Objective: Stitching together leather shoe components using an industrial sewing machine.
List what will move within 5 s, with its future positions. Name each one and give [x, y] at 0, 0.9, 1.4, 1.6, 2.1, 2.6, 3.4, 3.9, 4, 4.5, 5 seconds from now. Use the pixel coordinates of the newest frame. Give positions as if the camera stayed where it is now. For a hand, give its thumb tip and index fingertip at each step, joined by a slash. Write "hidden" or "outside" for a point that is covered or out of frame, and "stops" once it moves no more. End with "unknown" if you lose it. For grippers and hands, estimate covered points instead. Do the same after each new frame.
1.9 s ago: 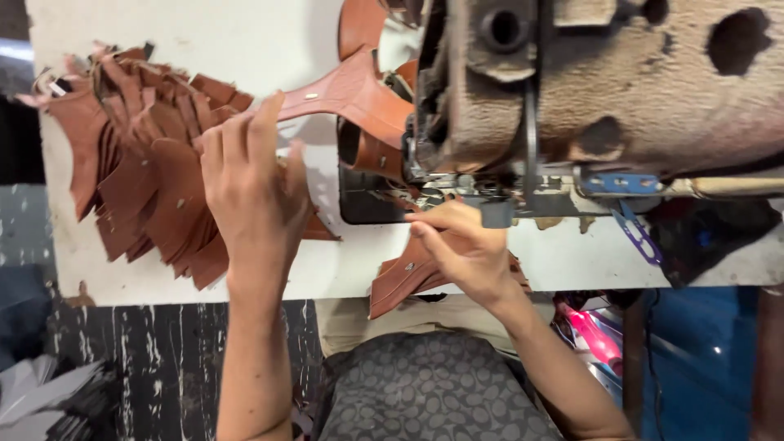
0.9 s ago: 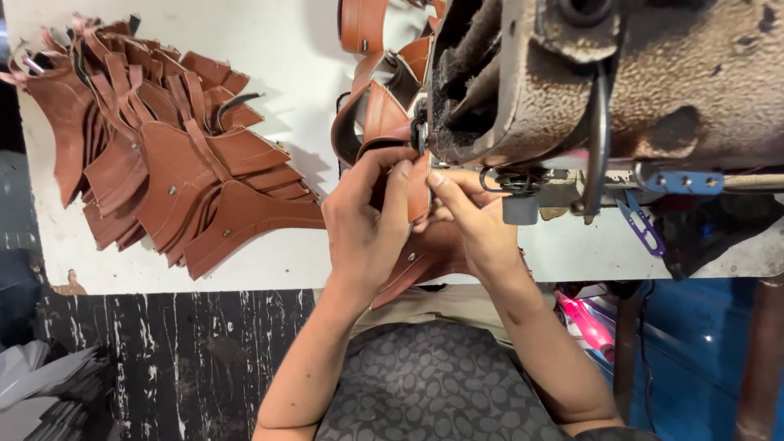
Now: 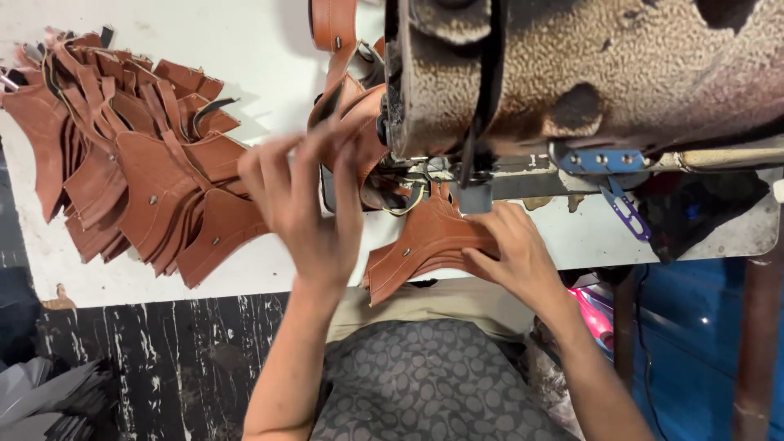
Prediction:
brown leather sandal upper: [431, 233] [274, 126] [280, 93] [287, 66] [264, 42] [303, 165] [323, 159] [344, 122] [340, 114] [301, 136] [301, 136]
brown leather sandal upper: hidden [406, 242] [406, 242] [406, 242] [406, 242] [406, 242] [406, 242] [406, 242] [406, 242] [423, 240] [283, 150]
left hand: [347, 156]/[334, 136] [361, 180]/[358, 152] [356, 153]/[357, 126] [359, 129]/[359, 104] [285, 90]/[274, 49] [329, 257]/[327, 215] [346, 170]/[350, 156] [347, 114]/[358, 106] [345, 103]/[357, 95] [391, 244]/[386, 225] [361, 209]/[344, 170]
right hand: [466, 255]/[470, 218] [393, 174]/[386, 178] [391, 170]/[384, 169] [396, 169]/[383, 166] [414, 171]/[401, 174] [374, 251]/[388, 211] [393, 176]/[379, 178] [402, 169]/[380, 171] [414, 175]/[395, 172] [463, 267]/[472, 235] [406, 203]/[394, 205]

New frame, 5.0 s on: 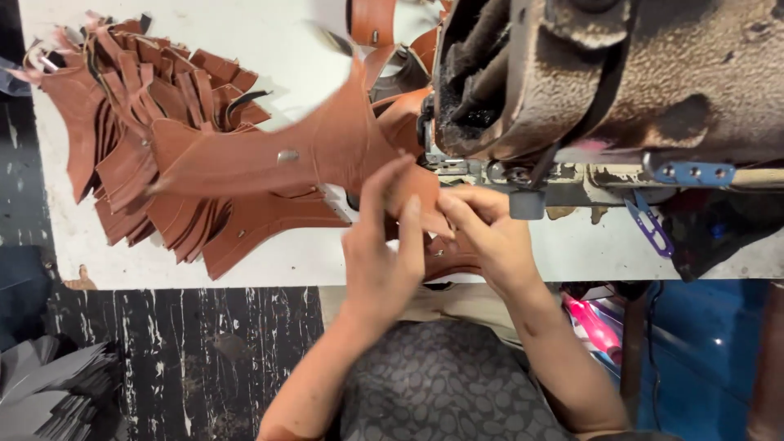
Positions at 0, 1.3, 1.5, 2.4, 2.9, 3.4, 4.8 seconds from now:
brown leather sandal upper: [343, 141] [378, 37] [365, 45] [380, 105] [391, 118] [401, 98] [394, 75]
brown leather sandal upper: [447, 255] [447, 255] [447, 255] [447, 255] [447, 255] [447, 255] [350, 120]
left hand: [416, 206]/[404, 166] [312, 77]/[313, 6] [270, 63]/[275, 42] [414, 190]/[406, 188] [400, 169]/[411, 155] [404, 133]/[417, 118] [410, 181]/[408, 149]
right hand: [456, 204]/[441, 205] [474, 178]/[456, 180] [453, 193]/[436, 190] [438, 223]/[432, 200] [445, 171]/[430, 180] [453, 165]/[436, 169] [438, 183]/[427, 186]

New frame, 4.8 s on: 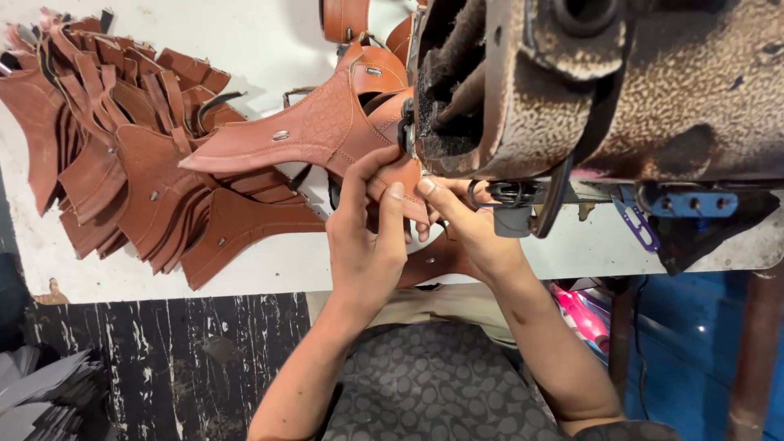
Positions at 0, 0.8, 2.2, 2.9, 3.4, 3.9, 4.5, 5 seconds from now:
brown leather sandal upper: [333, 123] [351, 35] [384, 132] [402, 103] [391, 73] stops
brown leather sandal upper: [439, 257] [439, 257] [439, 257] [439, 257] [458, 253] [333, 136] [336, 112] [342, 84]
left hand: [397, 188]/[394, 154] [401, 94]/[409, 76] [397, 180]/[402, 159] [398, 107]/[407, 95] [380, 186]/[382, 165] [408, 201]/[395, 155] [392, 177]/[392, 151] [396, 154]/[397, 130]
right hand: [427, 188]/[416, 191] [433, 179]/[416, 179] [433, 186]/[416, 186] [461, 196]/[449, 185] [497, 279]/[507, 260] [448, 196]/[433, 199] [425, 179]/[415, 182] [427, 171]/[417, 165]

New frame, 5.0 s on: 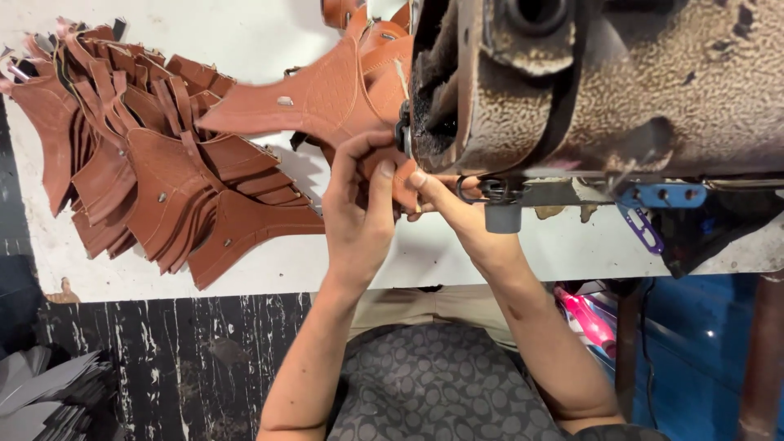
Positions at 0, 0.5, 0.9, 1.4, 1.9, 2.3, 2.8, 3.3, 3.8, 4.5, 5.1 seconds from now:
brown leather sandal upper: [333, 98] [336, 37] [325, 46] [337, 65] [357, 143] [363, 139] [379, 110] [362, 147] stops
stack of brown leather uppers: [169, 186] [169, 186] [169, 186] [169, 186] [169, 186] [169, 186] [169, 186] [169, 186] [156, 198] [359, 278] [401, 256]
left hand: [387, 164]/[388, 141] [389, 100]/[394, 72] [288, 105]/[266, 64] [253, 124]/[250, 100] [392, 202]/[392, 185] [376, 179]/[386, 163] [378, 127]/[391, 114] [265, 234]/[215, 212] [237, 263]/[183, 235] [361, 306]/[313, 246] [270, 217]/[195, 188]
right hand: [419, 179]/[410, 174] [430, 176]/[412, 175] [452, 198]/[433, 201] [420, 225]/[411, 211] [424, 204]/[408, 209] [421, 177]/[399, 185] [425, 175]/[404, 181] [368, 270]/[357, 265] [263, 284]/[197, 187] [402, 305]/[381, 232] [453, 277]/[460, 235]

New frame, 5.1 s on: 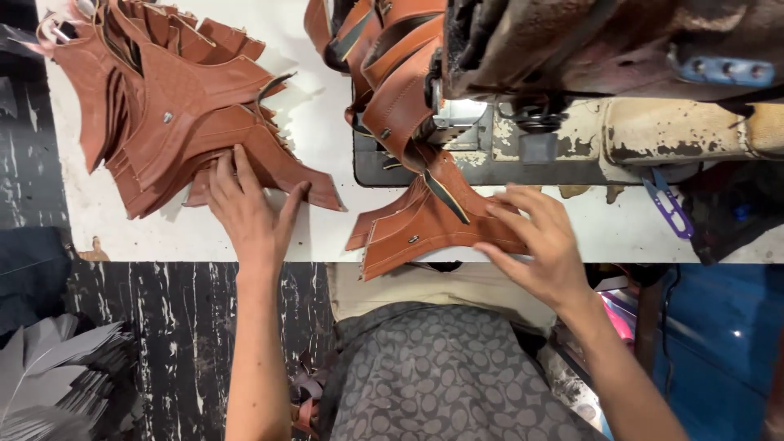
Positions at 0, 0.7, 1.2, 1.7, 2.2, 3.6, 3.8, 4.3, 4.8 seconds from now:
stack of brown leather uppers: [431, 223] [457, 191] stops
brown leather sandal upper: [270, 172] [234, 145] stops
brown leather sandal upper: [431, 220] [362, 163] [354, 72] [381, 21] [391, 2] [420, 88] [418, 89] [421, 83] [429, 48]
left hand: [302, 183]/[235, 145] [404, 233]/[375, 190] [431, 135]/[424, 101] [433, 94]/[441, 71] [434, 59]/[448, 40] [425, 129]/[425, 121] [422, 125]/[422, 121] [422, 117]/[428, 116] [428, 68]/[438, 69]
right hand: [479, 250]/[491, 207] [452, 199]/[434, 199] [453, 144]/[439, 143] [454, 137]/[441, 137] [458, 157]/[438, 162] [455, 146]/[440, 144] [454, 143]/[438, 141] [454, 136]/[439, 145] [467, 144]/[456, 146]

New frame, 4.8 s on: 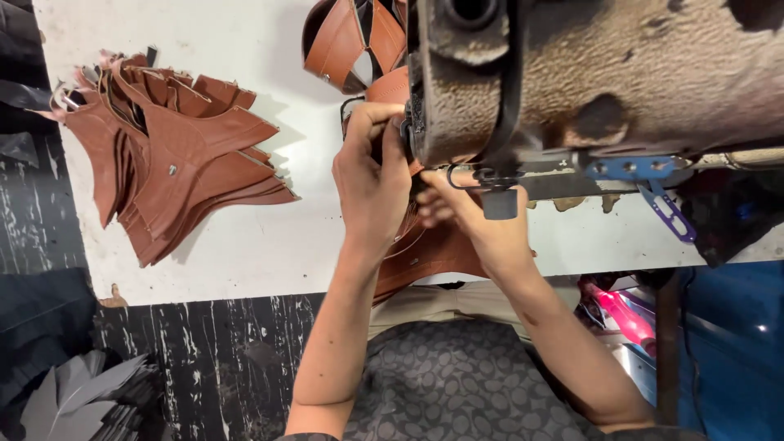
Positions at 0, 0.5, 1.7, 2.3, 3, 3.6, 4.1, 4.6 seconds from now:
brown leather sandal upper: [392, 104] [395, 125] [395, 125] [395, 125] hidden hidden hidden hidden
brown leather sandal upper: hidden [452, 273] [340, 144] [336, 100] [334, 45] [361, 149] [387, 166] [390, 165]
left hand: [395, 120]/[405, 119] [383, 171]/[371, 154] [407, 207]/[392, 174] [398, 162]/[394, 134] [365, 98]/[352, 65] [374, 231]/[370, 200] [393, 177]/[399, 163] [387, 159]/[396, 145]
right hand: [444, 182]/[435, 183] [496, 275]/[504, 256] [446, 190]/[430, 197] [429, 171]/[422, 169] [457, 164]/[438, 168] [399, 254]/[406, 216] [437, 171]/[420, 180] [429, 171]/[424, 169]

